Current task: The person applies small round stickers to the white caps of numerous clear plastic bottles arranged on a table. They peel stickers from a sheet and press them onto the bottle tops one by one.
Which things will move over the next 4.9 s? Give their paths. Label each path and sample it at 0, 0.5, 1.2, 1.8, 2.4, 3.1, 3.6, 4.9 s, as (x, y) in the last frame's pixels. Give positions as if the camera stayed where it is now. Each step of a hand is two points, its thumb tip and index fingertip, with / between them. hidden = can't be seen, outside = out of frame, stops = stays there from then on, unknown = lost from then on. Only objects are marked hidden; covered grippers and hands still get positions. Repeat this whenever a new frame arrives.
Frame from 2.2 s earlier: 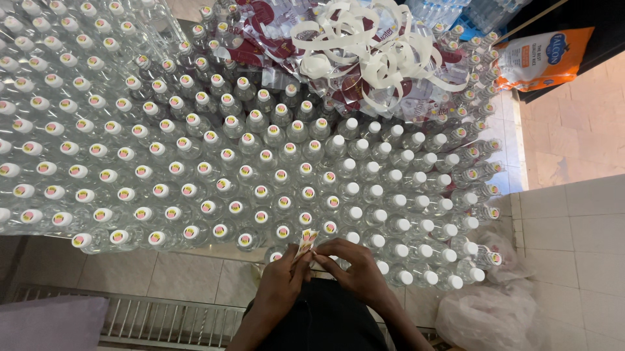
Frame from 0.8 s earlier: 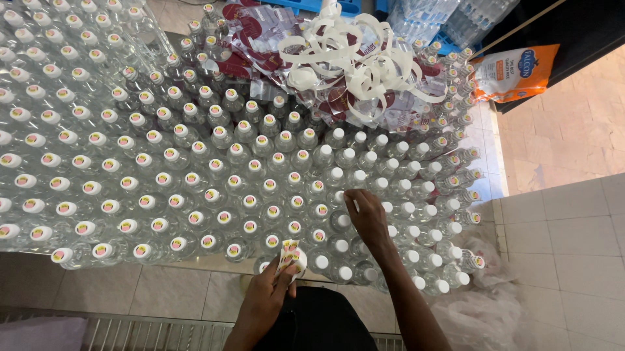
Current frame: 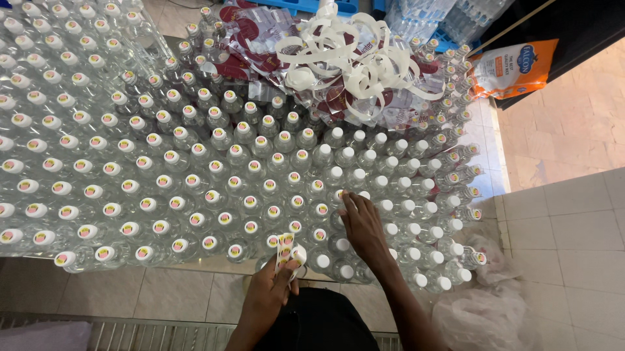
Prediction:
strip of round stickers: (288, 252) (289, 251) (289, 251) (295, 255) (285, 258) (272, 259) (276, 256) (279, 245)
round pink and yellow sticker: hidden hidden hidden (300, 260) (336, 152) (326, 146) (324, 148) (323, 150)
left hand: (294, 262)/(302, 268) (295, 259)/(300, 266) (294, 262)/(300, 264) (299, 267)/(301, 276) (284, 269)/(291, 279) (272, 270)/(279, 266) (278, 266)/(285, 270) (285, 259)/(292, 262)
right hand: (341, 212)/(344, 193) (302, 252)/(303, 236) (302, 265)/(302, 259) (309, 265)/(303, 262) (337, 152)/(337, 150) (329, 149)/(328, 146) (339, 163)/(323, 149) (292, 260)/(293, 245)

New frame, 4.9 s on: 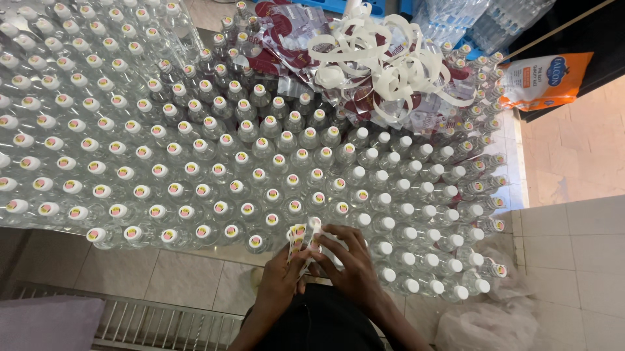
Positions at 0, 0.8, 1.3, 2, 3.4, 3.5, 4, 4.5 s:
strip of round stickers: (302, 237) (311, 247) (306, 249) (297, 254) (284, 240) (287, 239) (299, 246) (314, 255)
round pink and yellow sticker: hidden (320, 249) (361, 157) (368, 127) (363, 132) stops
left hand: (306, 251)/(312, 255) (315, 256)/(321, 257) (307, 260)/(315, 252) (297, 263)/(301, 251) (293, 246)/(298, 252) (296, 244)/(302, 250) (305, 255)/(312, 263) (312, 265)/(323, 254)
right hand: (315, 252)/(316, 238) (323, 254)/(319, 252) (364, 158)/(363, 157) (369, 129)/(369, 127) (321, 232)/(318, 223) (304, 268)/(303, 248) (318, 258)/(316, 248) (330, 259)/(326, 255)

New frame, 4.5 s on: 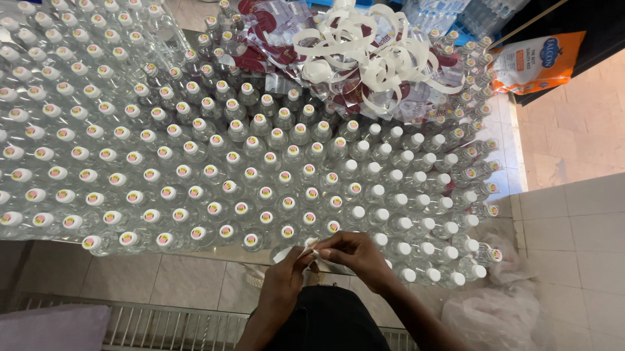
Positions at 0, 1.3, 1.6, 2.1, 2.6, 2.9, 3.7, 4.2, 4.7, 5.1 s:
strip of round stickers: (307, 251) (297, 247) (296, 246) (284, 241) (292, 235) (302, 237) (303, 243) (298, 241) (300, 237) (297, 235)
round pink and yellow sticker: (314, 251) (377, 128) stops
round pink and yellow sticker: hidden hidden hidden hidden hidden (308, 242) (403, 133) (401, 128) stops
left hand: (306, 261)/(316, 249) (294, 258)/(305, 259) (294, 258)/(305, 259) (292, 248)/(298, 248) (296, 245)/(308, 246) (302, 248)/(307, 243) (298, 254)/(309, 250) (294, 252)/(304, 255) (295, 249)/(306, 249) (295, 246)/(307, 244)
right hand: (322, 254)/(318, 250) (377, 130)/(374, 128) (378, 141)/(373, 127) (360, 165)/(357, 156) (308, 249)/(308, 240) (313, 249)/(311, 244) (403, 137)/(401, 135) (402, 128)/(402, 127) (406, 143)/(395, 131) (415, 145)/(401, 127)

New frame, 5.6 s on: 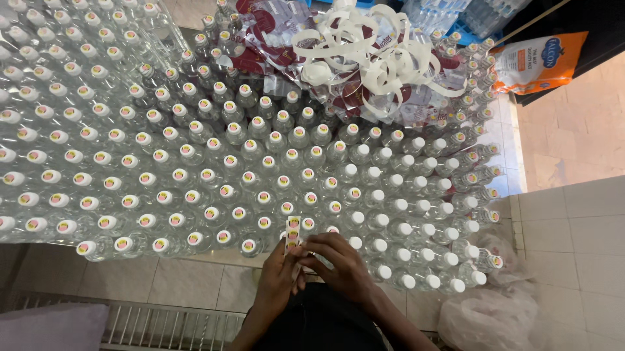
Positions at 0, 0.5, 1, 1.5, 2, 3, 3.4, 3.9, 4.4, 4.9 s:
strip of round stickers: (294, 236) (303, 246) (313, 251) (302, 249) (302, 247) (293, 240) (294, 241) (306, 251) (313, 247) (306, 251)
round pink and yellow sticker: hidden (308, 249) (338, 226) (371, 142) (367, 144) (364, 149) stops
round pink and yellow sticker: hidden hidden hidden hidden hidden hidden hidden (314, 252) (357, 182) (356, 165)
left hand: (296, 245)/(305, 252) (301, 256)/(309, 250) (310, 260)/(316, 262) (297, 259)/(306, 241) (297, 257)/(307, 241) (295, 249)/(304, 253) (300, 250)/(308, 250) (300, 262)/(310, 254) (301, 262)/(314, 260) (298, 261)/(311, 252)
right hand: (304, 260)/(301, 246) (313, 256)/(311, 249) (341, 222)/(338, 223) (374, 144)/(372, 141) (368, 146)/(368, 143) (357, 183)/(355, 168) (306, 260)/(306, 247) (319, 255)/(315, 250) (358, 184)/(358, 180) (358, 165)/(356, 162)

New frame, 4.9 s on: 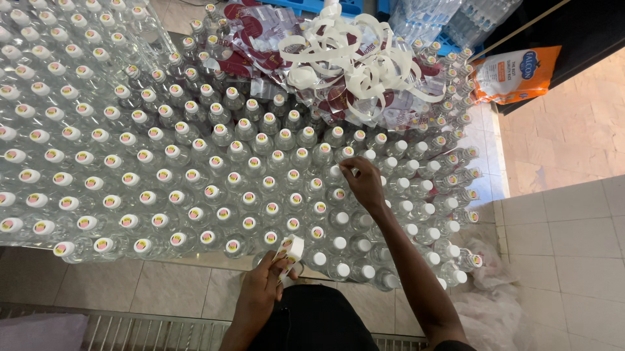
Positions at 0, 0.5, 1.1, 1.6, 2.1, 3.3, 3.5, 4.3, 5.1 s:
strip of round stickers: (289, 251) (291, 251) (291, 250) (274, 241) (289, 252) (290, 250) stops
round pink and yellow sticker: hidden hidden hidden hidden (294, 255) (374, 151) (372, 153) stops
left hand: (280, 260)/(294, 252) (283, 259)/(296, 252) (284, 258)/(296, 260) (279, 250)/(291, 253) (283, 265)/(292, 265) (282, 260)/(293, 245) (281, 259)/(293, 247) (285, 255)/(295, 259) (287, 257)/(292, 264)
right hand: (342, 167)/(340, 165) (337, 179)/(334, 171) (339, 182)/(337, 169) (286, 264)/(285, 250) (298, 260)/(295, 255) (374, 152)/(374, 149) (372, 155)/(372, 152) (384, 172)/(375, 149) (296, 259)/(296, 251)

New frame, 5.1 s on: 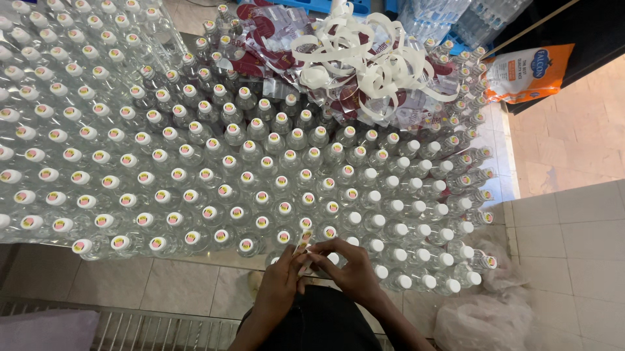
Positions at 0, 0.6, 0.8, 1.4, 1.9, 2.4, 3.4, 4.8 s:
round pink and yellow sticker: (309, 249) (333, 228) (380, 181) (377, 167) (372, 170) stops
round pink and yellow sticker: hidden hidden hidden hidden hidden hidden (317, 255) (364, 212)
left hand: (302, 255)/(307, 262) (300, 263)/(315, 253) (298, 263)/(311, 265) (298, 259)/(309, 264) (300, 257)/(312, 247) (301, 258)/(312, 263) (311, 260)/(316, 267) (310, 260)/(322, 249)
right hand: (312, 258)/(311, 249) (340, 226)/(337, 225) (381, 185)/(380, 182) (378, 170)/(376, 167) (373, 181)/(370, 171) (379, 184)/(371, 170) (320, 260)/(319, 257) (365, 217)/(364, 212)

